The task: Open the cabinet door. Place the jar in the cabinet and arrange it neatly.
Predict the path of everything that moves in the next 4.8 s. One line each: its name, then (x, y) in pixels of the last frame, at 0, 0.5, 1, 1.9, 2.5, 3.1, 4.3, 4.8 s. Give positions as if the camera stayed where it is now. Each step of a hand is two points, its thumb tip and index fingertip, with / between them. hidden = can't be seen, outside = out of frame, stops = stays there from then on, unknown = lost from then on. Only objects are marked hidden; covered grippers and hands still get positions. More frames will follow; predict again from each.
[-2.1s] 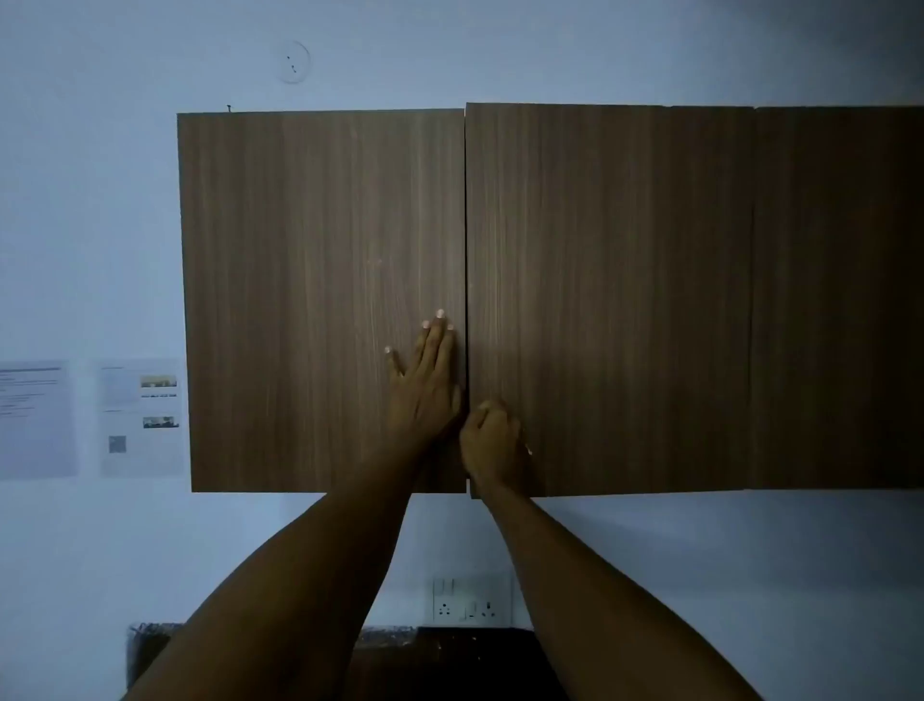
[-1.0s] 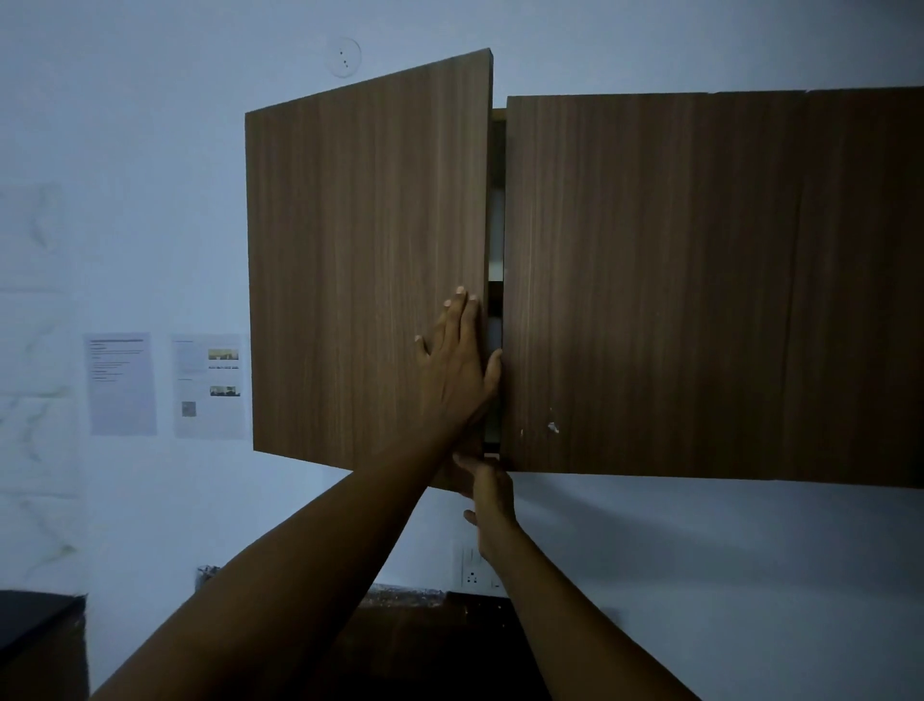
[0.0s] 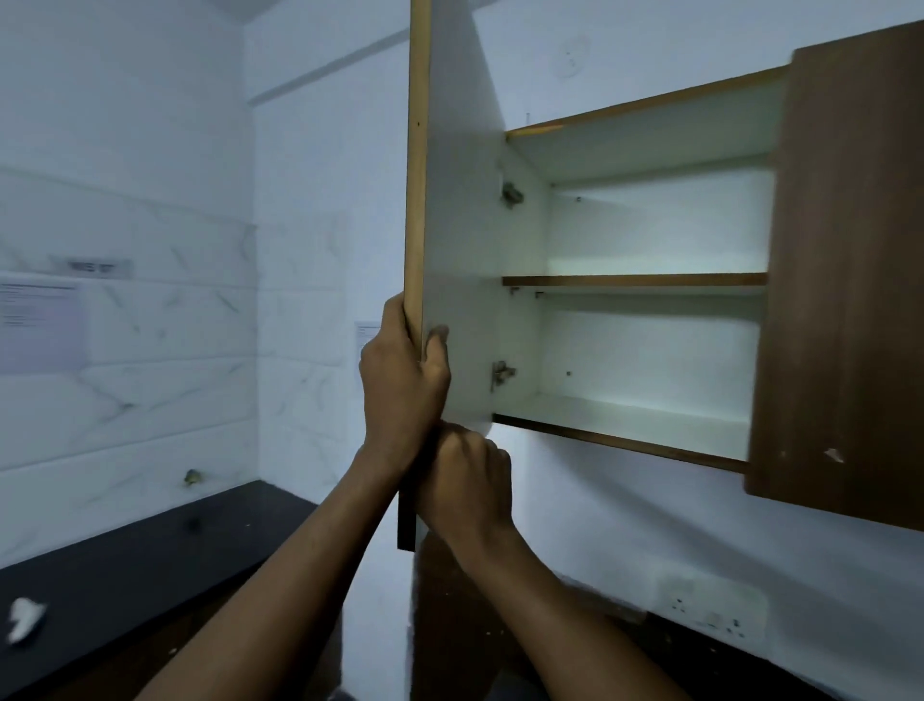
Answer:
wooden cabinet door: (450, 246) (417, 256) (404, 254) (424, 337) stops
wooden cabinet door: (849, 275) hidden hidden outside outside outside outside outside
left hand: (435, 327)/(420, 310) (331, 321)/(323, 320) (311, 328)/(290, 309) (766, 407)/(763, 386) outside unknown
right hand: (416, 452)/(422, 454) (294, 439)/(312, 438) (294, 440)/(308, 451) (749, 381)/(759, 364) outside unknown

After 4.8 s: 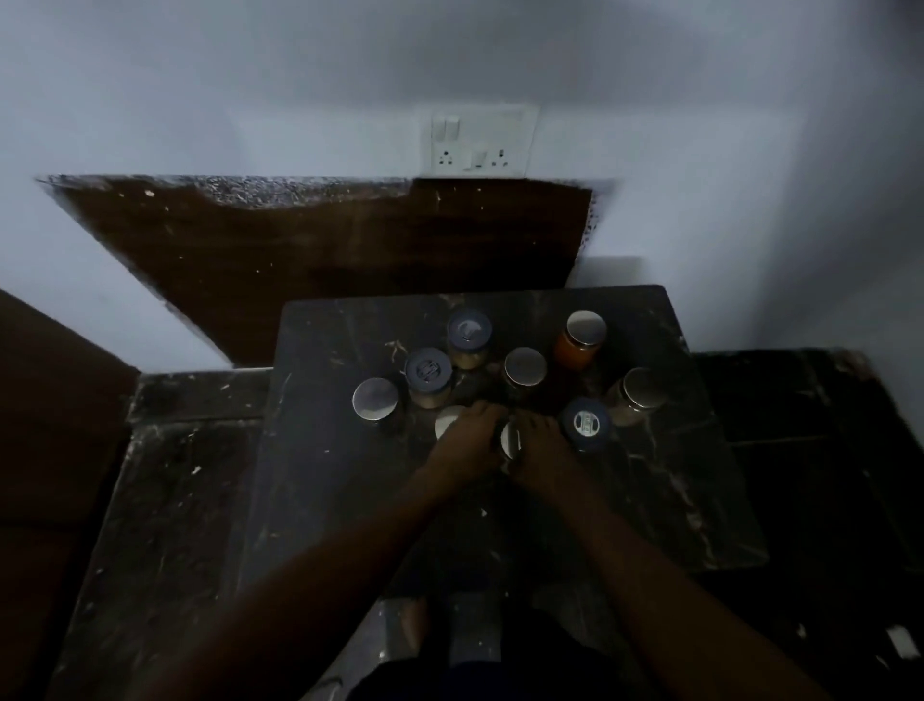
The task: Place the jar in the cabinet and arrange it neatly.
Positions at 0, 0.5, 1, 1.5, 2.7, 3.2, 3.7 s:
steel-lidded jar of green spice: (508, 442) (526, 443) (581, 312) outside outside outside outside
left hand: (509, 452)/(508, 415) (536, 465)/(530, 413) (564, 307)/(553, 248) outside outside outside outside
right hand: (503, 456)/(510, 418) (526, 454)/(526, 421) (572, 328)/(592, 254) outside outside outside outside

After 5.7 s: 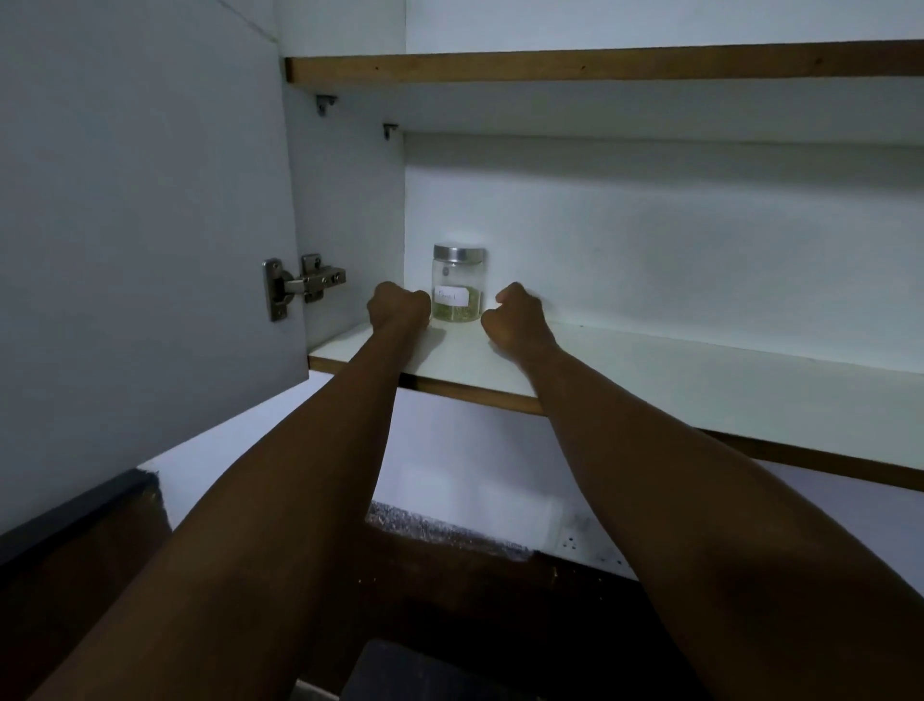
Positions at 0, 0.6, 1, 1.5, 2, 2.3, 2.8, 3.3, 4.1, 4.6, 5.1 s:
steel-lidded jar of black pepper: hidden outside outside outside (743, 389) (532, 300) (516, 295) (520, 294) (522, 293) (515, 289) (511, 288)
left hand: (418, 307)/(408, 309) outside/(610, 631) outside outside (717, 361)/(667, 276) (545, 271)/(516, 241) (479, 304)/(484, 301) (487, 305)/(485, 291) (483, 313)/(491, 307) (480, 323)/(496, 313) (480, 315)/(493, 311)
right hand: (494, 318)/(502, 306) outside/(608, 650) outside outside (664, 405)/(724, 322) (510, 292)/(556, 253) (504, 291)/(533, 267) (526, 284)/(556, 275) (542, 312)/(551, 308) (553, 314)/(549, 320) (551, 316)/(546, 323)

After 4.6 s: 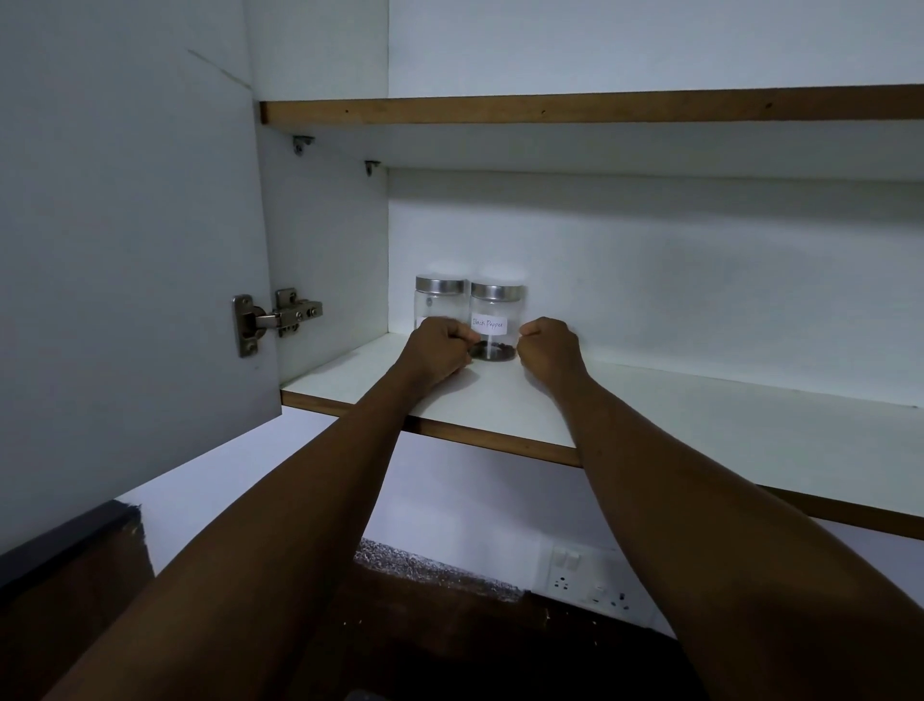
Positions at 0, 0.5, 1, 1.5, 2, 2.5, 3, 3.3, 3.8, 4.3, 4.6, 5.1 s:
jar with dark blue lid: outside outside outside outside outside outside outside outside (595, 323) (551, 345) (552, 335) (548, 330)
left hand: (460, 355)/(477, 345) (460, 347)/(474, 343) (457, 345)/(473, 343) (447, 349)/(460, 355) (551, 428)/(557, 439) outside outside outside (600, 318)/(567, 275) (561, 373)/(518, 333) (531, 363)/(508, 340) (512, 353)/(515, 355)
right hand: (534, 346)/(530, 352) (532, 348)/(527, 355) (529, 345)/(522, 348) (549, 347)/(549, 344) (571, 412)/(573, 425) outside outside outside (605, 300)/(619, 288) (520, 307)/(567, 311) (545, 304)/(559, 290) (524, 310)/(564, 315)

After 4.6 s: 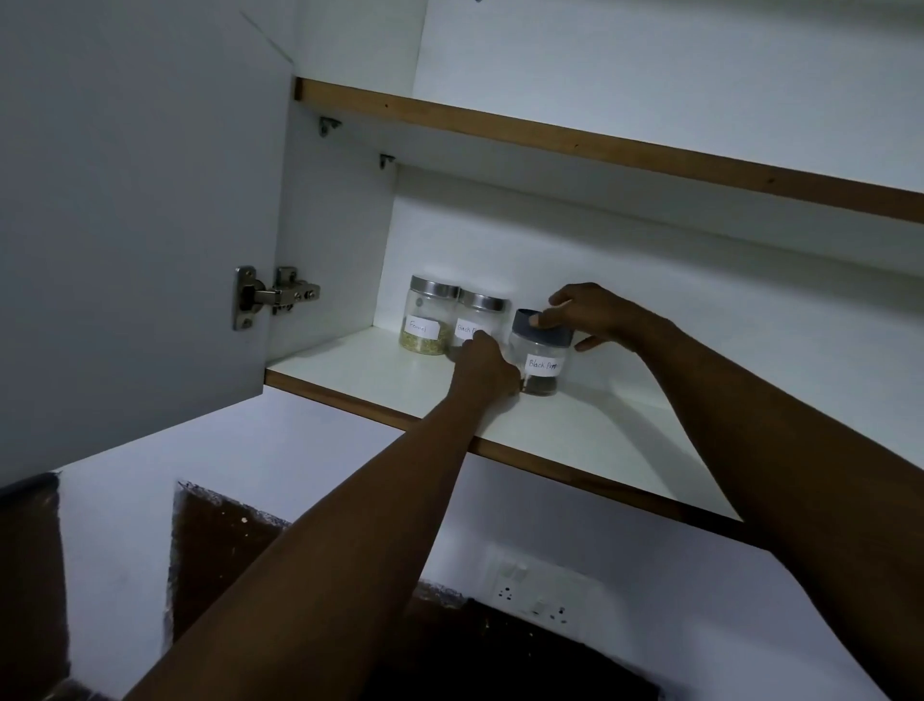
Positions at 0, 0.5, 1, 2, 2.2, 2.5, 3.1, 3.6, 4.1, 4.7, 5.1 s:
jar with dark blue lid: (539, 353) (533, 347) (525, 344) (520, 332) stops
steel-lidded jar of cinnamon: outside outside outside outside outside outside outside outside (646, 415) (586, 375) (596, 370)
left hand: (515, 376)/(495, 351) (498, 364)/(499, 366) (499, 362)/(499, 362) (536, 432)/(529, 433) (551, 521)/(542, 465) outside outside outside (685, 397)/(641, 332) (592, 356)/(585, 355) (570, 394)/(594, 391)
right hand: (536, 322)/(549, 310) (516, 325)/(550, 335) (521, 312)/(547, 332) (556, 412)/(549, 401) (551, 546)/(542, 491) outside outside outside (636, 422)/(668, 340) (586, 374)/(597, 337) (584, 391)/(604, 360)

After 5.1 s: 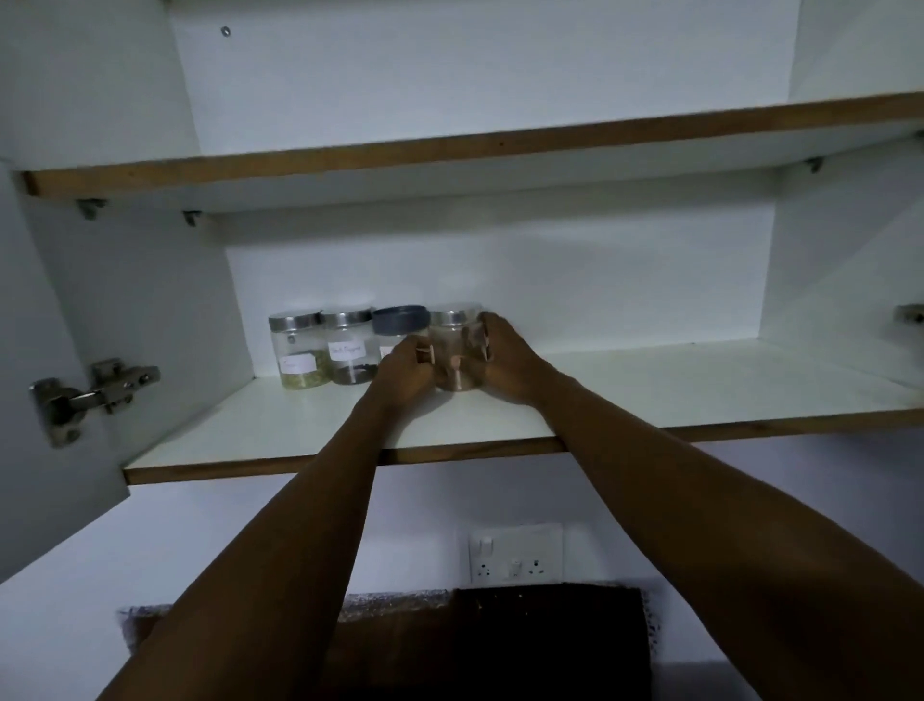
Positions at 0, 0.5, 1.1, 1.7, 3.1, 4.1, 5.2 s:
steel-lidded jar of brown spice: outside outside outside outside outside outside (779, 503)
left hand: (444, 377)/(461, 366) (439, 382)/(420, 358) (437, 391)/(433, 371) (421, 382)/(436, 372) (512, 410)/(507, 430) outside (839, 513)/(769, 430)
right hand: (458, 369)/(469, 333) (475, 355)/(496, 318) (469, 358)/(486, 336) (495, 356)/(486, 341) (541, 401)/(539, 413) outside (797, 526)/(802, 434)

